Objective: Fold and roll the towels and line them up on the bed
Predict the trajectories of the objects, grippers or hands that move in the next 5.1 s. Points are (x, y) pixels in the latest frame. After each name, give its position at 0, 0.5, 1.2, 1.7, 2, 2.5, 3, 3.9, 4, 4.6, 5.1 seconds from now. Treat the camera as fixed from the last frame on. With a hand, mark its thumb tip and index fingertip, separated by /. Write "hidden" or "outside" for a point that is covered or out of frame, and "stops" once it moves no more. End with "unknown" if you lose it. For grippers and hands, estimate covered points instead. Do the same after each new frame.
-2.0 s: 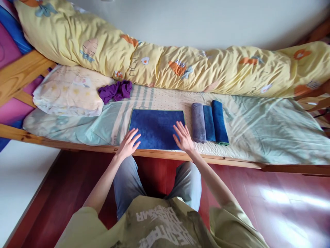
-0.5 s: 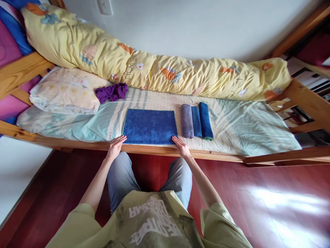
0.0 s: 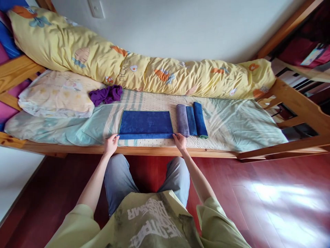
left hand: (118, 137)/(119, 136) (119, 133)/(119, 132) (118, 132)/(118, 132) (121, 134)/(125, 128) (142, 143)/(150, 133) (143, 143)/(145, 133) (123, 139)/(126, 131) (119, 136)/(124, 131) (119, 136)/(124, 131) (117, 136)/(121, 134) (119, 127)/(120, 127)
right hand: (173, 134)/(173, 136) (173, 131)/(173, 133) (174, 130)/(174, 131) (173, 131)/(173, 130) (168, 134)/(170, 127) (154, 140)/(152, 133) (170, 138)/(169, 131) (173, 137)/(168, 130) (173, 137)/(168, 130) (175, 139)/(170, 134) (173, 126)/(172, 128)

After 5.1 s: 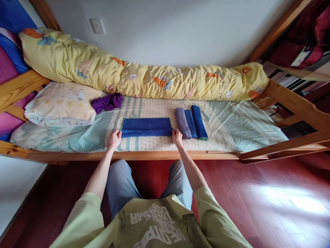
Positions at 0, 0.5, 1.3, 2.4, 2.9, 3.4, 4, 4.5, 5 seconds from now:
dark blue towel with green trim: (147, 127) (146, 127) (147, 127) (147, 122) (146, 121) (163, 124) (171, 126) (172, 122) (173, 121)
left hand: (121, 132)/(121, 132) (123, 136)/(126, 133) (123, 129)/(121, 127) (125, 122)/(124, 122) (129, 121)/(125, 123) unknown
right hand: (173, 130)/(172, 132) (173, 136)/(167, 132) (172, 128)/(172, 126) (169, 122)/(170, 123) (168, 121)/(169, 124) (173, 140)/(175, 139) (175, 136)/(177, 139) stops

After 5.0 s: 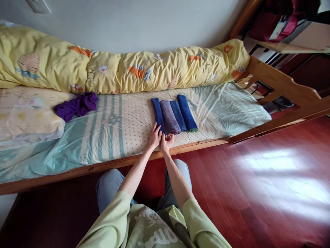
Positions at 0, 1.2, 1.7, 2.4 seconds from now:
left hand: (161, 131)/(162, 126) (154, 134)/(154, 132) (155, 116)/(154, 114) (150, 119)/(151, 114)
right hand: (165, 133)/(167, 137) (164, 138)/(164, 139) (163, 134)/(163, 139) (161, 134)/(161, 138)

